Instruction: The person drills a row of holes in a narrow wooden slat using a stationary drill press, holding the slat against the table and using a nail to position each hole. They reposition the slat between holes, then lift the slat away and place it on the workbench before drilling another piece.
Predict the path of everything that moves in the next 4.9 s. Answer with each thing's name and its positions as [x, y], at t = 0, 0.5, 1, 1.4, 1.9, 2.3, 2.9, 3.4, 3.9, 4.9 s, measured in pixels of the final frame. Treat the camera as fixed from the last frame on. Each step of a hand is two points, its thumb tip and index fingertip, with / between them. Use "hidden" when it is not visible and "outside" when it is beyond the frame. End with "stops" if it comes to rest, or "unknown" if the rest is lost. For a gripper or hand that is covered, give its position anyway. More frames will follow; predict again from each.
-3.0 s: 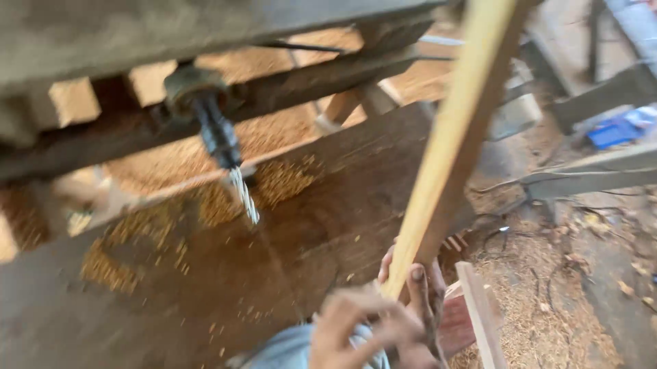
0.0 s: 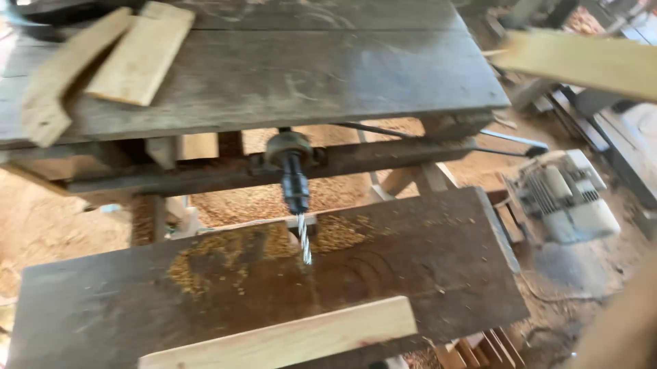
pale wooden slat with square ends: [282, 339] [282, 339] outside [303, 365] [339, 360] [359, 321] [360, 296] [363, 298] outside [471, 318]
wooden slat with tenon end: [585, 64] [327, 100] [334, 98] hidden hidden hidden hidden hidden hidden hidden
right hand: [647, 147]/[638, 132] [380, 83]/[381, 102] [413, 184]/[422, 178] outside/[397, 312] [425, 362]/[438, 325] outside/[379, 313] [358, 334]/[378, 300] [359, 337]/[375, 301] [525, 358]/[533, 338] [493, 289]/[461, 281]

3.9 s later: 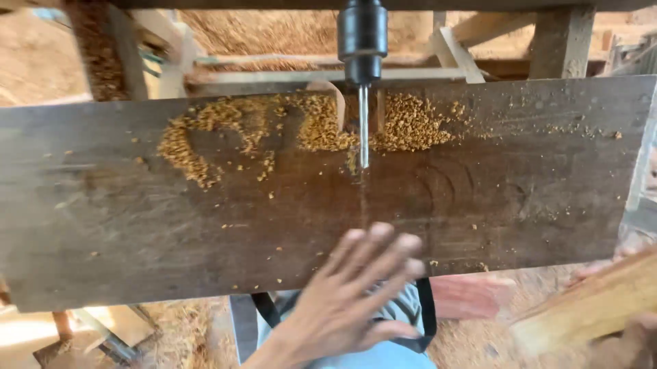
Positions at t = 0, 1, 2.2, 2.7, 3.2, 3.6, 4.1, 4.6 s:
pale wooden slat with square ends: [601, 302] [608, 262] [654, 219] outside outside [538, 278] [485, 221] [481, 202]
left hand: [418, 337]/[416, 261] [487, 356]/[506, 335] [620, 329]/outside outside/[561, 368] outside/[563, 347] [157, 292]/[105, 281] [313, 216]/[309, 204] [329, 196]/[325, 185]
right hand: [628, 301]/[637, 271] outside/[589, 192] outside outside outside [525, 303]/[553, 253] [454, 252]/[467, 197] [439, 241]/[466, 199]

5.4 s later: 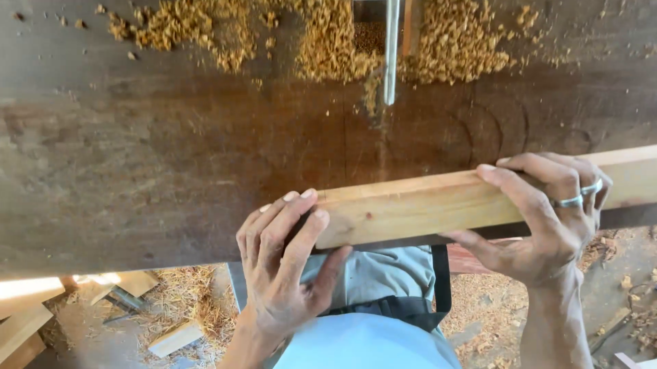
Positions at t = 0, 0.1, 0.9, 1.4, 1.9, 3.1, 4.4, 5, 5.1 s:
pale wooden slat with square ends: [488, 197] [489, 200] [484, 191] [485, 189] [512, 209] [513, 140] [500, 144] stops
left hand: [348, 244]/[321, 213] [344, 244]/[320, 215] [338, 241]/[315, 210] [339, 238]/[316, 205] [297, 209]/[305, 182] [289, 100]/[283, 91] [296, 87]/[282, 75] [304, 85]/[290, 68] [304, 83]/[289, 66]
right hand: [440, 230]/[489, 176] [439, 229]/[486, 175] [434, 221]/[482, 166] [437, 221]/[484, 164] [532, 191]/[551, 181] [614, 132]/[589, 153] [610, 154]/[587, 169] [614, 153]/[589, 172] [612, 154]/[585, 176]

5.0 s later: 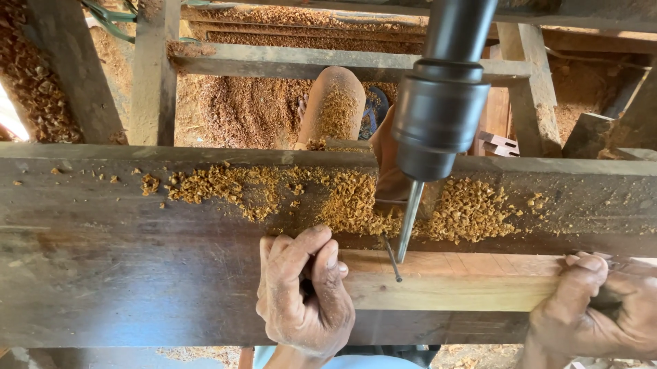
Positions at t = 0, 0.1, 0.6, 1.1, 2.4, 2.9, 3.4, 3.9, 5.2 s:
pale wooden slat with square ends: [505, 282] [506, 281] [506, 278] [510, 277] [510, 279] [512, 277] [519, 283] [512, 305] [503, 283]
left hand: [329, 239]/[317, 229] [329, 238]/[317, 228] [325, 234]/[315, 225] [324, 231]/[314, 222] [327, 229]/[314, 219] [328, 227]/[313, 216] [329, 230]/[313, 218] [309, 249]/[300, 239] [317, 240]/[308, 226]
right hand: [599, 266]/[577, 278] [598, 266]/[574, 281] [599, 266]/[576, 273] [599, 266]/[581, 281] [603, 262]/[585, 291] [604, 260]/[588, 284] [610, 274]/[591, 294] [578, 287]/[560, 305] unknown

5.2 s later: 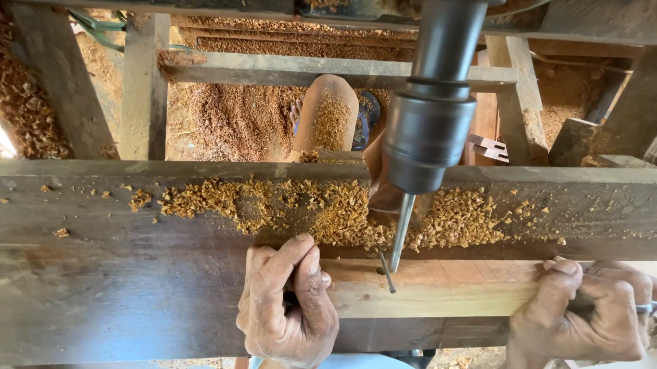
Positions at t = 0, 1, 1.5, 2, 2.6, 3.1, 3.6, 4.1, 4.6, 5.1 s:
pale wooden slat with square ends: [491, 288] [494, 283] [499, 269] [517, 282] [493, 321] [485, 307] [481, 301] [479, 287] [477, 282] [480, 281]
left hand: [307, 245]/[298, 232] [310, 231]/[302, 217] [311, 228]/[305, 214] [313, 232]/[306, 218] [289, 266]/[284, 255] [282, 260]/[278, 251] [286, 252]/[281, 240] [289, 246]/[282, 233] [290, 240]/[285, 226] [293, 237]/[283, 224]

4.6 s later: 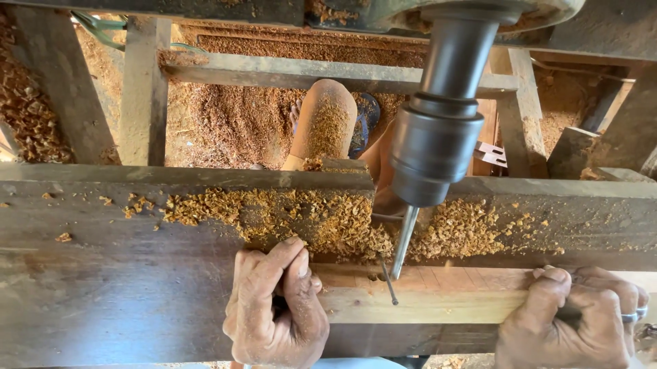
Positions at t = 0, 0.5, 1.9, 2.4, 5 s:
pale wooden slat with square ends: [485, 295] [488, 295] [497, 352] [480, 324] [487, 306]
left hand: [296, 250]/[291, 236] [299, 247]/[290, 235] [279, 287]/[273, 278] [276, 270]/[272, 260] [283, 253]/[279, 239]
right hand: [568, 299]/[547, 319] [571, 295]/[549, 318] [558, 318]/[543, 337] [555, 304]/[538, 326] unknown

